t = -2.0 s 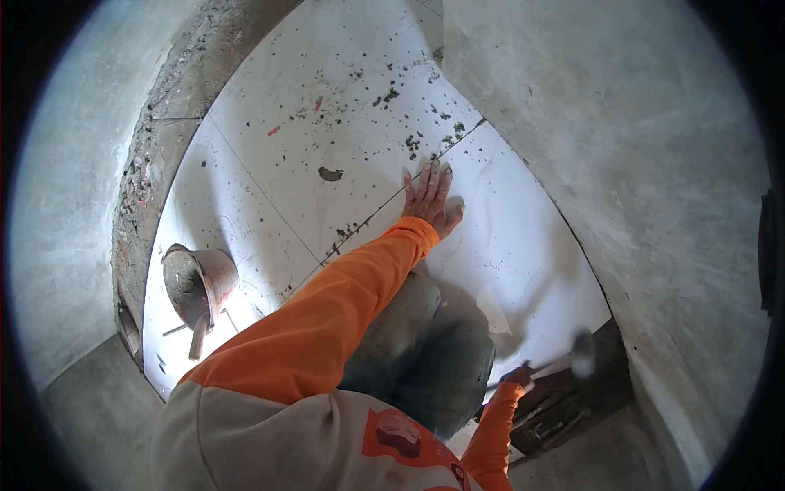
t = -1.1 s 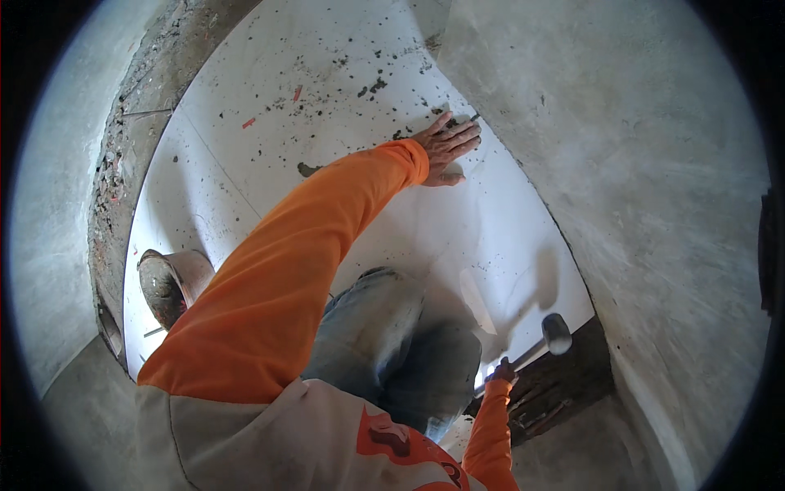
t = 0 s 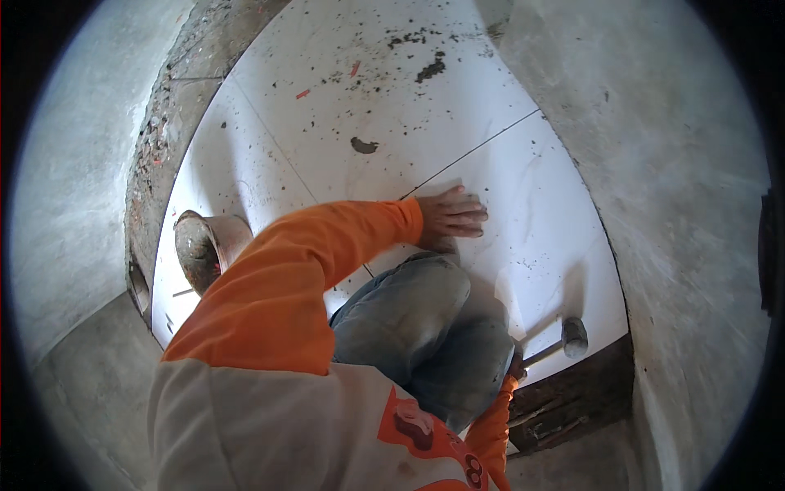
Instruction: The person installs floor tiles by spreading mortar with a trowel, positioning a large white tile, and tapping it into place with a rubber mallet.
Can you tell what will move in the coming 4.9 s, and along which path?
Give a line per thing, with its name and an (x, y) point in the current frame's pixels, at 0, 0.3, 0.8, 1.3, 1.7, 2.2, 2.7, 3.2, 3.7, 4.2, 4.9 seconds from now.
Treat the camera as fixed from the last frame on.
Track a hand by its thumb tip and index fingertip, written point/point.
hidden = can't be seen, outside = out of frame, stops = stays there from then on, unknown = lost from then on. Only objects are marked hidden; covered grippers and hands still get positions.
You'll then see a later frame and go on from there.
rubber mallet with wooden handle: (569, 340) (576, 342) (581, 343) (570, 336) (577, 339) (584, 335) (546, 246) (541, 243) (543, 256) (558, 280) (583, 309)
left hand: (458, 218)/(482, 194) (418, 107)/(424, 72) (423, 186)/(439, 154) (327, 113)/(331, 83) (376, 240)/(381, 207) (420, 218)/(428, 183) (412, 264)/(405, 226) (443, 309)/(443, 272) (451, 231)/(447, 201) (455, 238)/(449, 204) (457, 237)/(447, 200)
right hand: (518, 347)/(513, 361) (517, 371)/(512, 382) (515, 382)/(511, 393) (508, 368)/(504, 378) (512, 375)/(508, 385) (531, 350)/(528, 364) (535, 295)/(539, 305) (527, 293)/(536, 296) (543, 304)/(543, 314) (535, 307)/(536, 313) (529, 300)/(531, 309)

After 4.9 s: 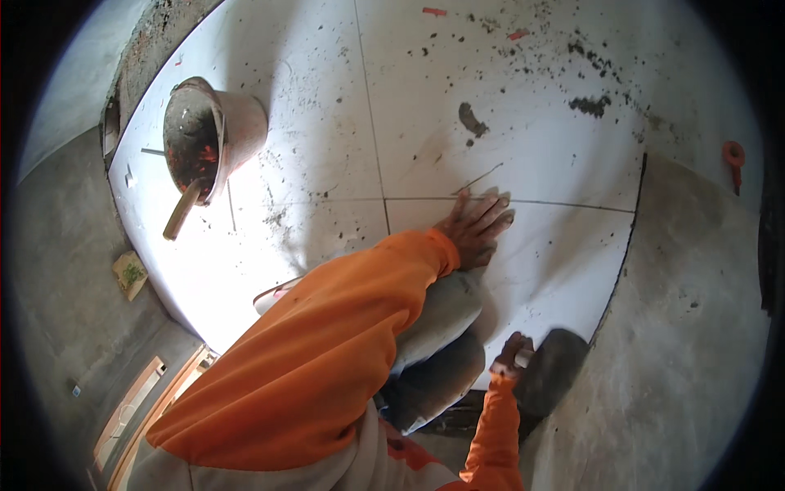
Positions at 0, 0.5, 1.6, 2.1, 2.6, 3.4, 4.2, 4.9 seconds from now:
rubber mallet with wooden handle: (549, 369) (548, 361) (567, 350) (542, 348) (519, 305) (513, 358) (512, 296) (513, 294)
left hand: (492, 253)/(507, 218) (493, 251)/(507, 217) (438, 226)/(425, 185) (402, 230)/(388, 191) (438, 206)/(418, 167) (493, 232)/(517, 202) (492, 234)/(516, 204) (443, 230)/(455, 192)
right hand: (513, 335)/(509, 342) (509, 330)/(503, 333) (512, 332)/(509, 338) (505, 336)/(501, 345) (492, 336)/(493, 329) (490, 336)/(491, 332) (495, 331)/(495, 333) (496, 337)/(499, 341)

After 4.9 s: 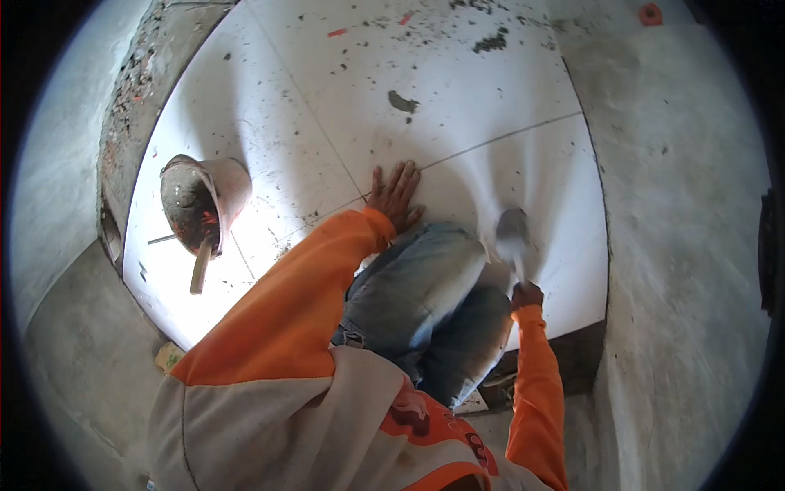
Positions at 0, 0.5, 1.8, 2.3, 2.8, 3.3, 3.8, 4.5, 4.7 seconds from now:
rubber mallet with wooden handle: (513, 239) (520, 247) (542, 264) (517, 237) (533, 234) (556, 268) (558, 290) (529, 319) (508, 309)
left hand: (419, 206)/(414, 170) (377, 241)/(364, 209) (427, 220)/(416, 183) (426, 220)/(414, 184) (424, 207)/(413, 170) (412, 209)/(400, 172) (534, 162)/(543, 124) (539, 149)/(557, 116) (537, 164)/(551, 133)
right hand: (515, 285)/(519, 288) (509, 276)/(513, 271) (503, 283)/(507, 279) (508, 274)/(511, 262) (533, 280)/(532, 284) (533, 290)/(531, 298) (524, 312)/(518, 319) (504, 331)/(501, 333) (480, 329)/(477, 326)

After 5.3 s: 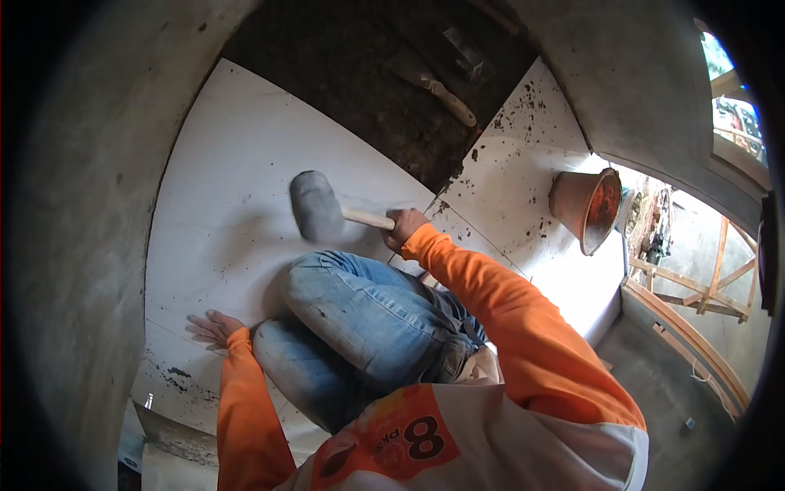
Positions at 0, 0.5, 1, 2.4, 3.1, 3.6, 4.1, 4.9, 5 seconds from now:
rubber mallet with wooden handle: (324, 209) (356, 180) (344, 183) (362, 308) (402, 268) (548, 108) (563, 100) stops
putty knife with wooden handle: (435, 88) (435, 88) (435, 88) (435, 88) (435, 88) (435, 88) (427, 78) (320, 341) (312, 361)
left hand: (209, 302)/(188, 310) (258, 163)/(226, 148) (266, 163)/(245, 125) (368, 199)/(394, 169) (368, 207)/(391, 176) (372, 210)/(389, 188) (378, 189)/(389, 152) (392, 410)/(391, 392) (386, 414)/(385, 392)
right hand: (384, 234)/(390, 226) (412, 222)/(420, 222) (380, 245)/(384, 242) (317, 329)/(318, 337) (379, 305)/(380, 313) (524, 146)/(534, 153) (450, 105)/(451, 82) (342, 322)/(334, 314) (328, 347)/(322, 338)

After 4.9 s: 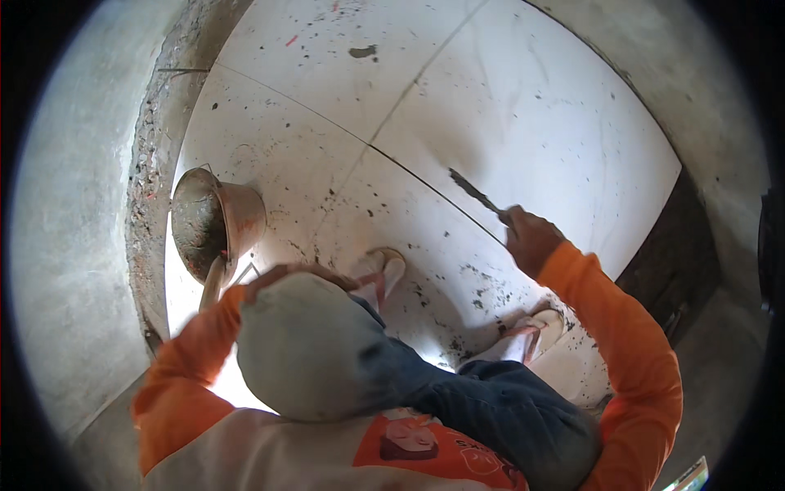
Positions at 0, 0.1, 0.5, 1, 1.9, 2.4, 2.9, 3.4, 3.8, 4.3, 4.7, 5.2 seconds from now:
putty knife with wooden handle: (476, 194) (432, 172) (417, 144) (617, 264) (670, 293) (674, 305) (673, 311) (679, 309) (683, 292) (626, 213) (621, 207) (407, 155)
flat rectangular steel trowel: (661, 327) (661, 327) (661, 327) (661, 327) (658, 340) (669, 319) (666, 332) (677, 327) (676, 338) (643, 350) hidden hidden
left hand: (309, 281)/(328, 277) (314, 274)/(346, 271) (336, 192)/(355, 189) (569, 286)/(550, 274) (663, 297)/(654, 292) (668, 308)/(660, 302) (662, 305)/(658, 293) (658, 303)/(660, 291) (659, 293)/(661, 282) (589, 231)/(581, 225) (576, 254)/(578, 247) (432, 294)/(435, 290)
right hand: (513, 230)/(515, 221) (468, 202)/(473, 196) (436, 177)/(446, 188) (582, 307)/(587, 279) (666, 348)/(661, 335) (667, 334)/(662, 326) (667, 337)/(659, 335) (669, 345)/(665, 338) (666, 348)/(663, 346) (639, 359)/(641, 366) (602, 256)/(589, 233) (427, 178)/(440, 172)

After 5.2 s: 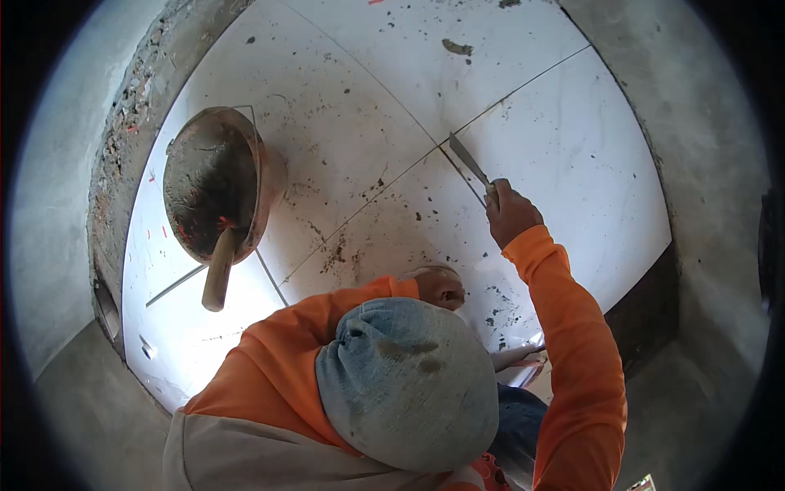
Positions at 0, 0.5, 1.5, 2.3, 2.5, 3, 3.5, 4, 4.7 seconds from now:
putty knife with wooden handle: (472, 166) (460, 160) (566, 360) (596, 244) (494, 179) (460, 172) (561, 355) (541, 305) (468, 172)
left hand: (458, 305)/(458, 301) (459, 304)/(463, 296) (453, 299)/(457, 292) (448, 295)/(449, 293) (459, 294)/(459, 293) (437, 210)/(428, 184) (485, 218)/(469, 183) (527, 351)/(555, 329) (499, 320)/(495, 328)
right hand: (489, 195)/(498, 192) (475, 190)/(485, 188) (570, 369)/(573, 364) (596, 280)/(602, 267) (517, 215)/(518, 195) (489, 213)/(488, 202) (567, 370)/(568, 364) (640, 371)/(646, 363) (486, 208)/(493, 208)

